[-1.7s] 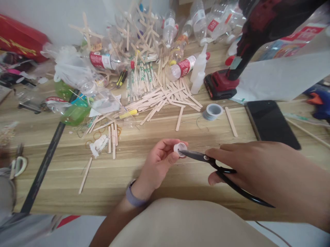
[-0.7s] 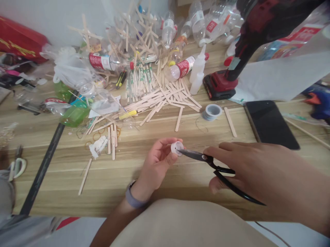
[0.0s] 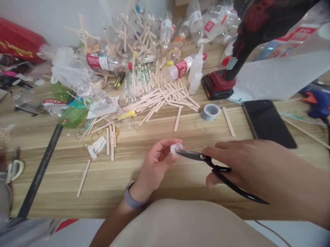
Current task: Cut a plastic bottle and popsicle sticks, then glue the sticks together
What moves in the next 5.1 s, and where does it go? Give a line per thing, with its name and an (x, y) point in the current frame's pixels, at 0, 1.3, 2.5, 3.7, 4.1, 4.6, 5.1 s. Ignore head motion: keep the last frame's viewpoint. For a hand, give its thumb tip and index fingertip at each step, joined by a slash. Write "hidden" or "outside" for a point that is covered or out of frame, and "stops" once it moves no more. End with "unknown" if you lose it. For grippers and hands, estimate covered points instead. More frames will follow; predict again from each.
white bottle cap: (176, 149) (178, 152) (175, 149) (170, 149) (158, 142) (151, 139) (151, 139)
large black scissors: (210, 163) (213, 162) (216, 164) (211, 143) (210, 141) (206, 138) (211, 142)
left hand: (177, 154)/(177, 142) (179, 156)/(181, 145) (176, 154)/(174, 142) (170, 152)/(172, 153) (157, 145)/(160, 148) (147, 139)/(150, 144) (116, 111)/(99, 104)
right hand: (212, 171)/(204, 162) (213, 166)/(209, 159) (197, 170)/(206, 172) (211, 147)/(208, 138) (216, 145)/(209, 136) (202, 140)/(198, 132) (215, 142)/(210, 138)

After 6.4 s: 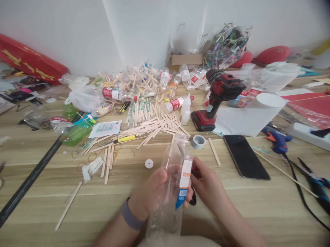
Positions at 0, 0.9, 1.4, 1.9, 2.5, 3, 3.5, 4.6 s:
large black scissors: hidden (217, 167) (198, 163) (194, 162) (194, 165) (195, 168) (194, 169) (196, 174)
clear bottle with orange, white and blue label: (170, 192) (165, 185) (162, 181) (162, 181) (164, 183) (164, 184) stops
left hand: (162, 168)/(187, 175) (157, 162)/(174, 168) (159, 159)/(168, 156) (159, 159)/(169, 155) (167, 166)/(171, 157) (167, 167)/(170, 157) (171, 168)/(172, 159) (174, 169)/(171, 166)

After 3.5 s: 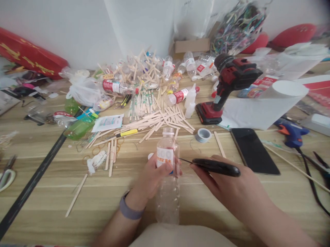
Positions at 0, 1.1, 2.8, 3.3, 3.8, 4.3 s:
large black scissors: (199, 163) (200, 168) (198, 160) (206, 174) (199, 169) (210, 163)
clear bottle with orange, white and blue label: (168, 178) (168, 180) (168, 179) (169, 180) (170, 181) (161, 177)
left hand: (174, 163)/(175, 153) (177, 163)/(174, 160) (177, 163)/(173, 160) (180, 165)/(175, 162) (180, 165)/(176, 162) (167, 156)/(171, 154)
right hand: (196, 164)/(199, 169) (194, 161)/(196, 171) (191, 160)/(196, 170) (188, 161)/(197, 178) (195, 163)/(197, 171) (203, 158)/(206, 165)

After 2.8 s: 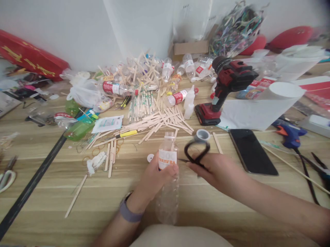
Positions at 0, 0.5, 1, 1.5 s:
large black scissors: (196, 161) (204, 174) (197, 170) (208, 164)
clear bottle with orange, white and blue label: (167, 180) (168, 180) (169, 181) (160, 177)
left hand: (176, 163)/(172, 161) (179, 166)/(173, 163) (179, 165)/(175, 162) (166, 157)/(169, 155)
right hand: (190, 160)/(195, 171) (187, 162)/(195, 178) (193, 164)/(195, 172) (201, 159)/(205, 166)

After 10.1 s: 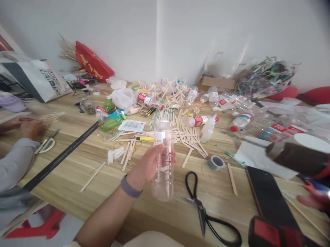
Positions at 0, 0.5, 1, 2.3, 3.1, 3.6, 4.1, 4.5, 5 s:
large black scissors: (202, 209) (202, 209) (202, 209) (198, 206) (205, 189) (186, 185) (190, 182) (192, 185) (192, 190)
clear bottle with orange, white and blue label: (163, 160) (167, 171) (168, 170) (165, 164) (164, 158) (162, 156) (166, 157) (167, 156) (167, 154)
red and black cordless drill: hidden hidden (252, 127) (244, 127) stops
left hand: (164, 145)/(171, 147) (163, 148)/(174, 150) (165, 149)/(174, 149) (161, 148)/(169, 147) (163, 147)/(165, 143) (153, 143)/(164, 147) (157, 142)/(167, 148) (165, 147)/(173, 153) (168, 150)/(166, 143)

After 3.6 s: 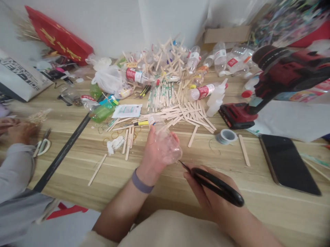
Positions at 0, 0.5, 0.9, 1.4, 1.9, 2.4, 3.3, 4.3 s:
large black scissors: (199, 176) (204, 171) (207, 174) (207, 179) (204, 176) (207, 176) (208, 174) (190, 165)
clear bottle with orange, white and blue label: (165, 141) (169, 141) (170, 140) (171, 139) (171, 138) (170, 140) (166, 135) (163, 136)
left hand: (153, 127)/(166, 131) (156, 125)/(170, 131) (167, 130)/(178, 136) (171, 135)/(168, 124) (168, 133)/(172, 128) (167, 131)/(171, 129) (176, 132)/(171, 131) (170, 129)/(171, 135)
right hand: (191, 174)/(182, 170) (192, 162)/(188, 162) (194, 164)/(193, 173) (196, 175)/(186, 173) (192, 173)/(185, 162) (197, 169)/(189, 169) (190, 157)/(194, 188) (185, 155)/(181, 157)

